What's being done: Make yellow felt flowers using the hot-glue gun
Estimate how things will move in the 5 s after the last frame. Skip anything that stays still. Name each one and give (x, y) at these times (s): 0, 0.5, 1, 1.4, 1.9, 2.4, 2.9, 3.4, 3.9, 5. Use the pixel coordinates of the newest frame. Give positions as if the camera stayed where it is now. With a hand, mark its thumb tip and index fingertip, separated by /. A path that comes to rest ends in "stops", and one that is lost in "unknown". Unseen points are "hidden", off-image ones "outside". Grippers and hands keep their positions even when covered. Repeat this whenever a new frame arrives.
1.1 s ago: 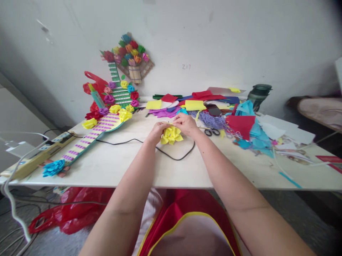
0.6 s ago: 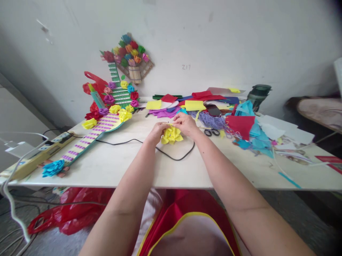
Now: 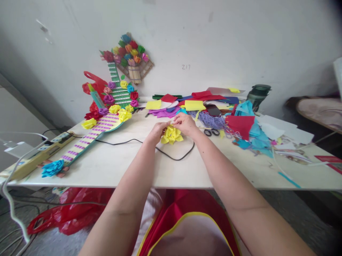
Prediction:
left hand: (172, 123)/(169, 128) (172, 124)/(168, 129) (172, 127)/(168, 131) (172, 128)/(167, 132) stops

